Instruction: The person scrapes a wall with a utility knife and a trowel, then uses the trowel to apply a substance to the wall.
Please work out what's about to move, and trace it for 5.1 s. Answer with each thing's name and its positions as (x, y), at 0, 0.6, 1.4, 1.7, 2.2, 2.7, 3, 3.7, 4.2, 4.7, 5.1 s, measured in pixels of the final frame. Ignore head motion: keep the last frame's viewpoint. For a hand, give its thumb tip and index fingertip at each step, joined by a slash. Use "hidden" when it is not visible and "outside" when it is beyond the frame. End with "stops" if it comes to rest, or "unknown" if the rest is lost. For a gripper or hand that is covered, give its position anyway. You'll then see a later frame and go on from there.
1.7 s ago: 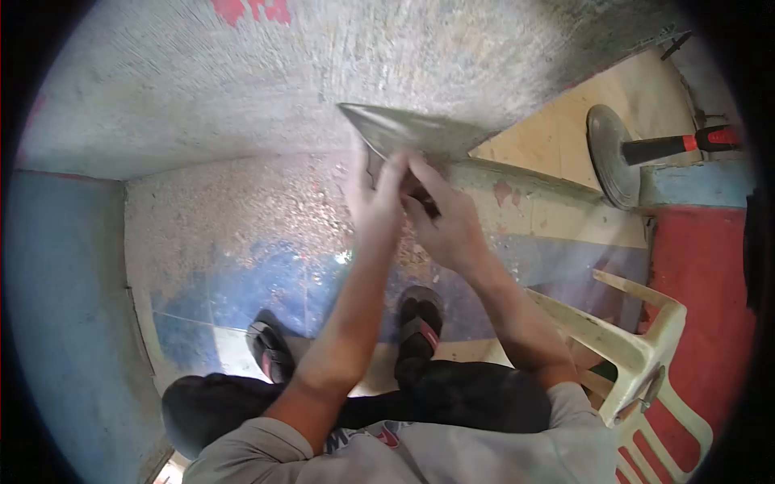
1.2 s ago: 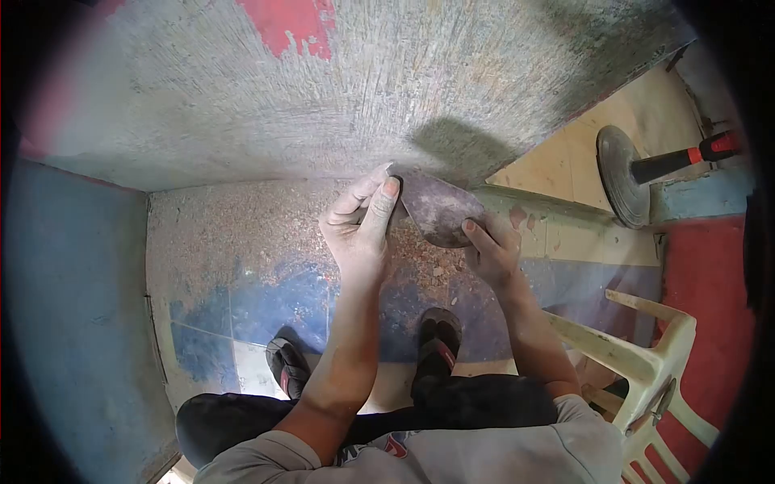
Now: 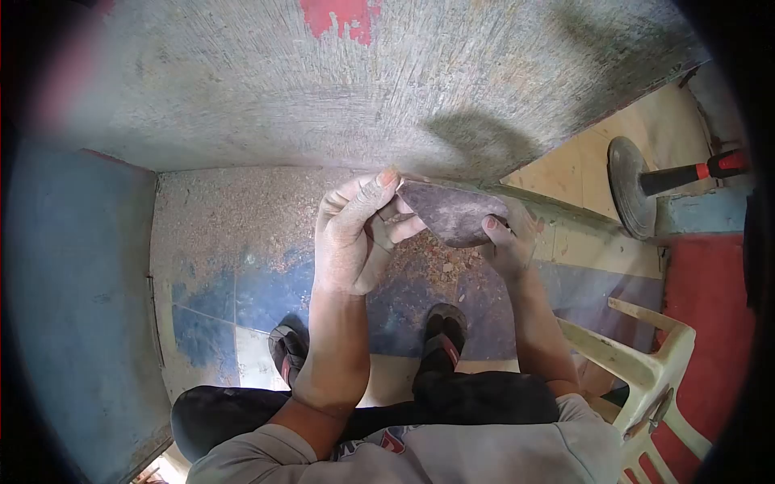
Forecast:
pointed metal trowel with orange and black handle: (461, 215) (471, 213) (464, 216) (457, 216) (502, 209) (526, 196) (534, 196) (558, 179) (591, 156) (573, 169) (584, 149)
left hand: (370, 178)/(395, 177) (413, 202)/(416, 177) (424, 207)/(407, 171) (419, 198)/(411, 164) (448, 200)/(440, 170) (461, 203)/(460, 180) (505, 235)/(500, 203) (527, 261)/(531, 251) (555, 243)/(560, 226) (554, 260)/(548, 235) (554, 262)/(548, 220)
right hand: (481, 218)/(480, 214) (473, 217)/(483, 205) (462, 229)/(466, 203) (460, 241)/(469, 209) (487, 232)/(486, 231) (503, 212)/(506, 210) (518, 209)/(521, 199) (532, 204)/(536, 197) (561, 189)/(565, 190) (566, 199)/(571, 202) (575, 196)/(571, 169)

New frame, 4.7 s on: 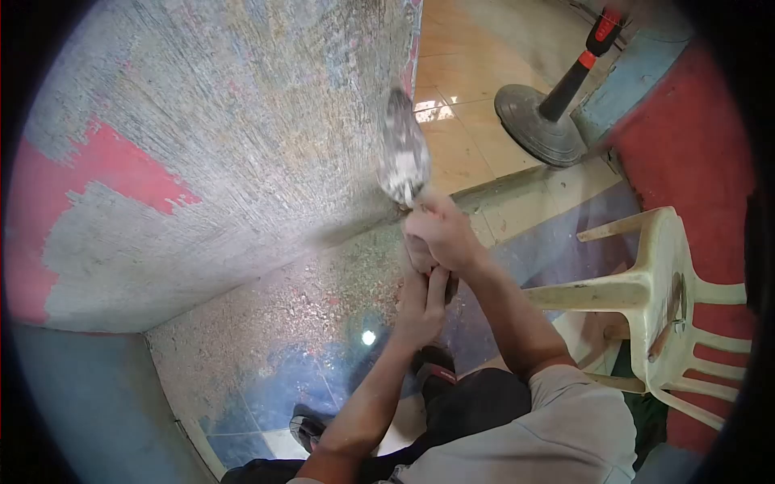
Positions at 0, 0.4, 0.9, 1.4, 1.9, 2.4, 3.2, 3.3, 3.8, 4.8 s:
pointed metal trowel with orange and black handle: (406, 179) (405, 155) (402, 185) (405, 141) (410, 181) (404, 198) (353, 145) (344, 117) (350, 153) (317, 224)
left hand: (440, 266)/(430, 245) (447, 265)/(423, 232) (445, 265)/(424, 241) (445, 252)/(431, 237) (449, 264)/(436, 251) (428, 278)/(422, 254) (378, 216)/(414, 233) (375, 198)/(422, 216) (381, 218)/(419, 214) (346, 270)/(379, 275)
right hand: (406, 214)/(411, 214) (408, 207)/(392, 186) (406, 229)/(392, 207) (412, 207)/(390, 182) (416, 224)/(392, 208) (404, 236)/(393, 218) (349, 55)/(346, 44) outside (343, 54)/(338, 44) (293, 147)/(285, 138)

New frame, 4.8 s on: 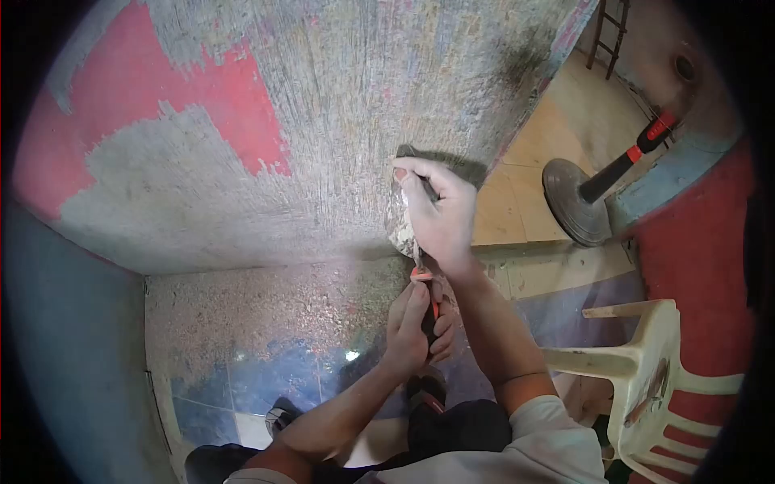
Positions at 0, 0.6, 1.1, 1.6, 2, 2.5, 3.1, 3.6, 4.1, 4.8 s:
pointed metal trowel with orange and black handle: (406, 236) (382, 211) (391, 238) (417, 196) (416, 196) (421, 195) (394, 196) (405, 108) (402, 178) (398, 122)
left hand: (415, 282)/(438, 294) (384, 265)/(416, 290) (397, 282)/(422, 299) (425, 254)/(452, 276) (421, 254)/(455, 279) (434, 254)/(471, 283) (409, 258)/(449, 289) (409, 203)/(471, 252) (401, 244)/(441, 271) (380, 202)/(438, 242)
right hand: (408, 165)/(401, 154) (382, 125)/(379, 109) (397, 155)/(392, 142) (424, 96)/(416, 83) (419, 100)/(407, 88) (420, 90)/(413, 75) (400, 85)/(392, 68) outside (414, 59)/(396, 46) (407, 1)/outside

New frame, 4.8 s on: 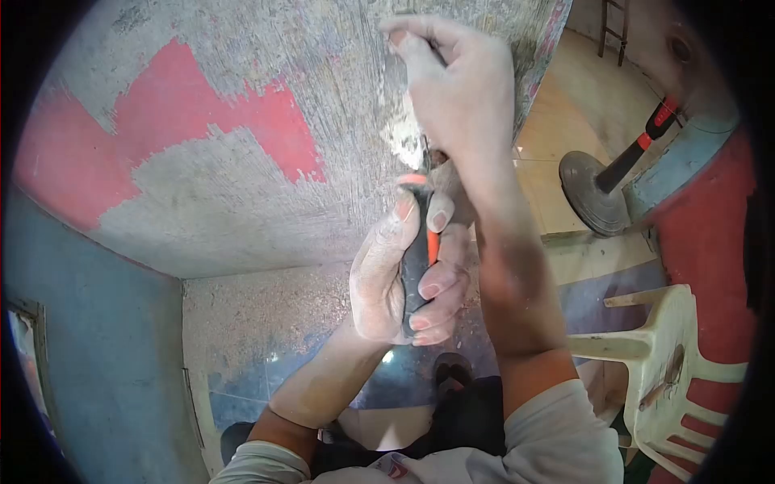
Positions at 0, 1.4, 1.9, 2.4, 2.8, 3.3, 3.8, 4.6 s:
pointed metal trowel with orange and black handle: (406, 142) (402, 163) (387, 176) (389, 162) (387, 151) (393, 143) (417, 167) (464, 139)
left hand: (396, 199)/(437, 224) (394, 224)/(419, 228) (372, 204)/(396, 217) (390, 205)/(409, 219) (394, 201)/(412, 219) (400, 194)/(417, 212) (422, 202)/(436, 222) (442, 191)/(446, 208)
right hand: (404, 42)/(394, 33) (398, 110)/(434, 94) (361, 163)/(400, 110) (397, 122)/(398, 145) (396, 99)/(402, 120) (409, 90)/(410, 114) (437, 107)/(438, 139) (491, 84)/(480, 118)

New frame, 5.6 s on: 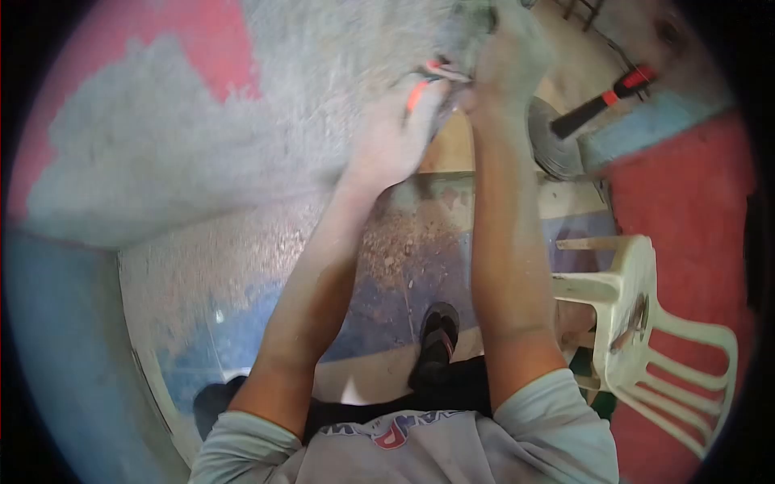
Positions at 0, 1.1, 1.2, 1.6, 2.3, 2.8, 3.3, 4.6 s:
pointed metal trowel with orange and black handle: (460, 58) (369, 231) (355, 229) (302, 235) (178, 234) (173, 239) (161, 240) (164, 241)
left hand: (434, 90)/(435, 102) (374, 252)/(362, 260) (355, 230)/(352, 243) (295, 216)/(301, 223) (179, 235)/(159, 232) (175, 242)/(159, 238) (164, 239)/(151, 241) (168, 240)/(153, 237)
right hand: (492, 6)/(475, 33) (372, 238)/(373, 231) (358, 244)/(361, 239) (309, 255)/(297, 232) (193, 238)/(184, 228) (175, 245)/(183, 241) (158, 240)/(166, 237) (162, 242)/(172, 242)

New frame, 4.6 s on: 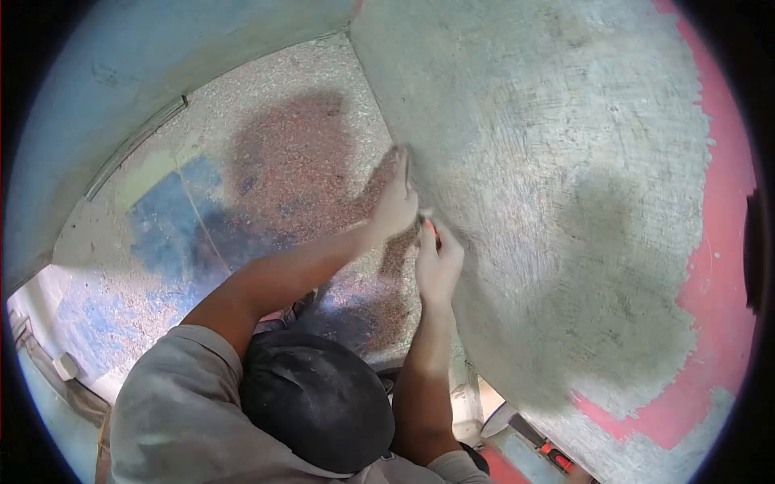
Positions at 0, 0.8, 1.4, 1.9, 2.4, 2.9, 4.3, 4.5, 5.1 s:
pointed metal trowel with orange and black handle: (414, 198) (407, 192) (410, 200) (423, 222) (409, 172) (413, 184) (395, 140) (410, 180) (384, 127)
left hand: (408, 191)/(402, 148) (406, 194)/(405, 155) (413, 202)/(407, 168) (415, 213)/(410, 172) (401, 168)/(396, 128) (402, 174)/(401, 133) (388, 135)/(383, 98) (402, 162)/(402, 119) (376, 117)/(370, 89)
right hand: (429, 225)/(423, 230) (425, 222)/(429, 218) (427, 234)/(428, 232) (432, 252)/(437, 247) (430, 204)/(436, 197) (422, 209)/(424, 219) (411, 161)/(413, 177) (417, 211)/(418, 223) (403, 152)/(408, 162)

